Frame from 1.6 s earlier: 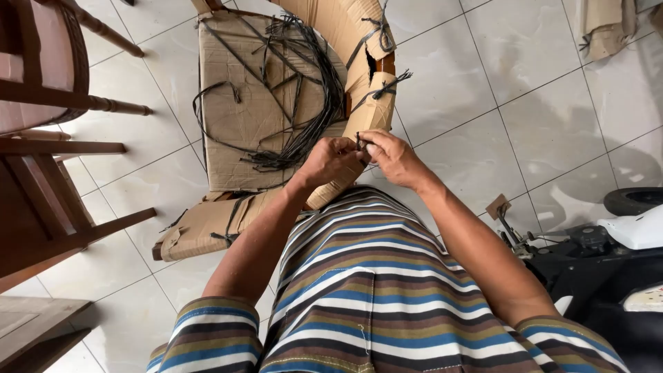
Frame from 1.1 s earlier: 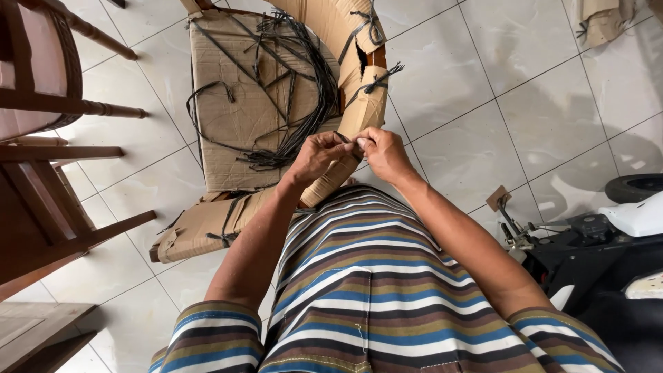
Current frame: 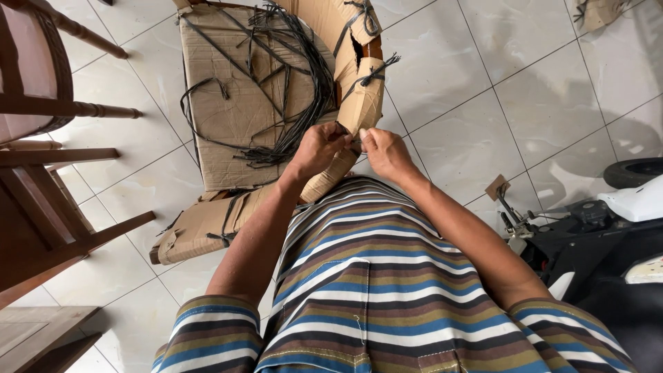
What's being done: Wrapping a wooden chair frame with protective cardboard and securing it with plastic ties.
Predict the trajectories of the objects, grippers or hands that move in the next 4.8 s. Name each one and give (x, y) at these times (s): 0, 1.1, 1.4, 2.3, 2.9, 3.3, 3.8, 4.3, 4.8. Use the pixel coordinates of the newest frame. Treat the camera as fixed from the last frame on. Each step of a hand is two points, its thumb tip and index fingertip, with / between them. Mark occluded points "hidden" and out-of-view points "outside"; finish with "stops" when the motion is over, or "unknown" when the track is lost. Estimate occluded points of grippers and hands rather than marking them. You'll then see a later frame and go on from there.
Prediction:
left hand: (354, 140)/(352, 141) (350, 138)/(347, 142) (346, 133)/(343, 131) (346, 146)/(337, 122) (342, 145)/(339, 140) (349, 149)/(346, 141) (349, 148)/(347, 147) (337, 150)/(335, 150) (332, 170)/(320, 176)
right hand: (363, 134)/(363, 147) (352, 133)/(360, 142) (352, 138)/(353, 137) (350, 141)/(349, 136) (351, 142)/(348, 144) (352, 140)/(349, 142) (354, 143)/(353, 142) (365, 148)/(367, 150) (419, 221)/(421, 223)

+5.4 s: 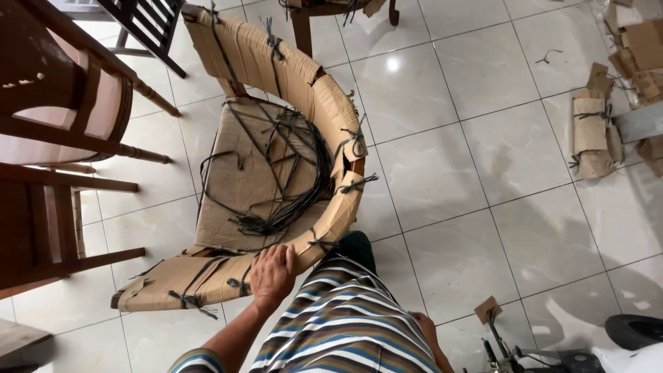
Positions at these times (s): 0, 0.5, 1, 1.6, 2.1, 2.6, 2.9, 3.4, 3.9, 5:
bundle of black plastic ties: (318, 189) (318, 189) (318, 189) (318, 189) (318, 189) (318, 189) (309, 180) (325, 200) (282, 159) (252, 202)
left hand: (291, 249)/(291, 258) (295, 247)/(293, 256) (293, 246)/(280, 239) (307, 204)/(298, 211) (299, 170)/(298, 176) (312, 151)/(315, 155) (306, 116)/(306, 141) (321, 146)/(312, 150) (267, 125)/(276, 136) (146, 248)/(162, 248)
right hand: (409, 315)/(408, 313) (444, 262)/(444, 263) (480, 220)/(475, 228) (465, 99)/(464, 104) (309, 82)/(315, 56) (309, 75)/(309, 52) (310, 73)/(310, 51) (306, 76)/(306, 55) (308, 81)/(309, 47) (293, 132)/(306, 137)

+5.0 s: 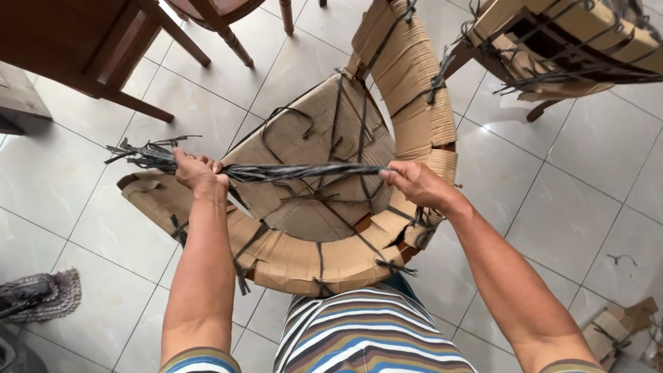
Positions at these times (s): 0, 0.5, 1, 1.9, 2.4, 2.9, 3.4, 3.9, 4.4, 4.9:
bundle of black plastic ties: (290, 171) (301, 155) stops
black plastic tie: hidden hidden hidden hidden hidden hidden hidden (320, 182) (303, 179) (417, 149)
left hand: (178, 149)/(190, 161) (234, 145)/(242, 157) (334, 215)/(328, 223) (430, 219)/(416, 220) (429, 213)/(412, 212) (420, 206)/(406, 206) (397, 201)/(382, 207) (389, 202)/(378, 209) (394, 210)/(372, 205) (412, 177)/(410, 187)
right hand: (384, 173)/(390, 186) (366, 175)/(369, 183) (409, 204)/(407, 191) (561, 261)/(555, 248) (494, 176)/(485, 167) (440, 135)/(431, 130) (346, 134)/(344, 136) (323, 178)/(319, 172) (308, 182)/(316, 183) (426, 97)/(424, 106)

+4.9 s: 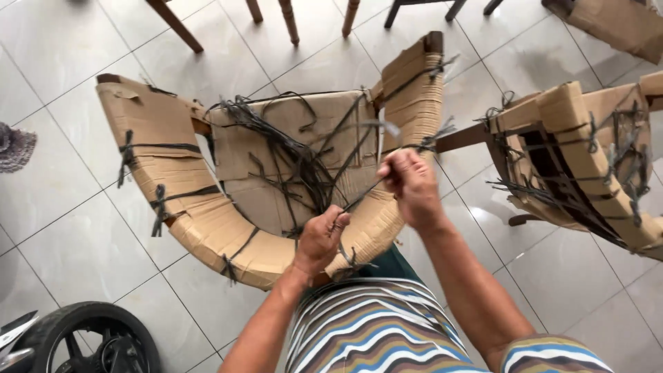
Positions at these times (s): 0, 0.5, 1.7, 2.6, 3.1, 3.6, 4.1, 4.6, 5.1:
black plastic tie: (365, 194) (427, 219) outside (248, 361) (179, 302) (197, 310) (187, 279) (260, 222) (243, 207)
left hand: (349, 217)/(344, 224) (318, 229)/(316, 240) (279, 368)/(276, 370) (222, 346)/(201, 348) (168, 246)/(168, 249) (180, 220)/(188, 219) (231, 196)/(231, 204) (255, 217)/(254, 214) (251, 190)/(243, 200)
right hand: (394, 153)/(389, 160) (526, 198)/(514, 203) outside outside (189, 329)/(191, 322) (228, 347)/(230, 342) (221, 278)/(220, 277) (218, 256)/(213, 255) (211, 266)/(204, 261)

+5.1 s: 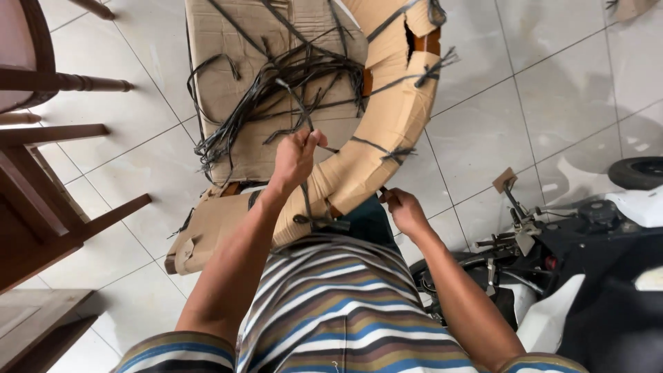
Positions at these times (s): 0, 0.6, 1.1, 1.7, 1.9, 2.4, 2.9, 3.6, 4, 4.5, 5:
black plastic tie: (331, 150) (380, 174) (376, 171) (367, 164) (365, 177) (376, 177) (378, 189) (379, 184) (389, 195) (396, 180) (385, 178)
left hand: (317, 132)/(326, 144) (381, 191)/(380, 185) (373, 172)/(370, 169) (380, 153)/(368, 168) (378, 154)/(370, 160) (369, 185)/(363, 180) (365, 173)/(372, 180) (353, 173)/(352, 171) (375, 185)/(378, 193) (385, 187)/(388, 179) (389, 180)/(389, 177)
right hand: (388, 192)/(380, 199) (385, 186)/(384, 191) (385, 185)/(379, 170) (364, 187)/(366, 185) (358, 187)/(367, 189) (378, 182)/(374, 176) (393, 196)/(389, 203) (403, 192)/(400, 202) (415, 205)/(409, 213) (426, 182)/(407, 174) (392, 183)/(387, 176)

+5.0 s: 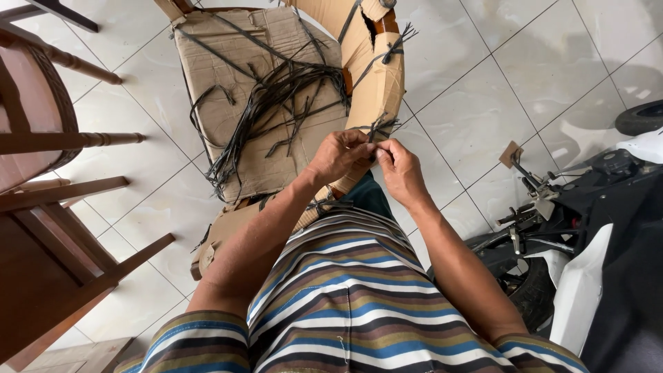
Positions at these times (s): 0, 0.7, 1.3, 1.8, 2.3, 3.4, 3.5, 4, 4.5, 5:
left hand: (376, 149)/(377, 147) (366, 156)/(368, 132) (360, 144)/(352, 131) (351, 161)/(353, 152) (360, 154)/(367, 157) (364, 143)/(363, 133) (366, 153)/(359, 131) (361, 161)/(365, 137) (362, 156)/(361, 151) (350, 155)/(347, 155)
right hand: (380, 151)/(375, 146) (376, 152)/(376, 145) (396, 135)/(401, 138) (404, 138)/(398, 143) (412, 150)/(406, 153) (371, 145)/(371, 144) (371, 144)/(372, 143) (368, 155)/(367, 152) (365, 148)/(359, 150) (382, 152)/(384, 155)

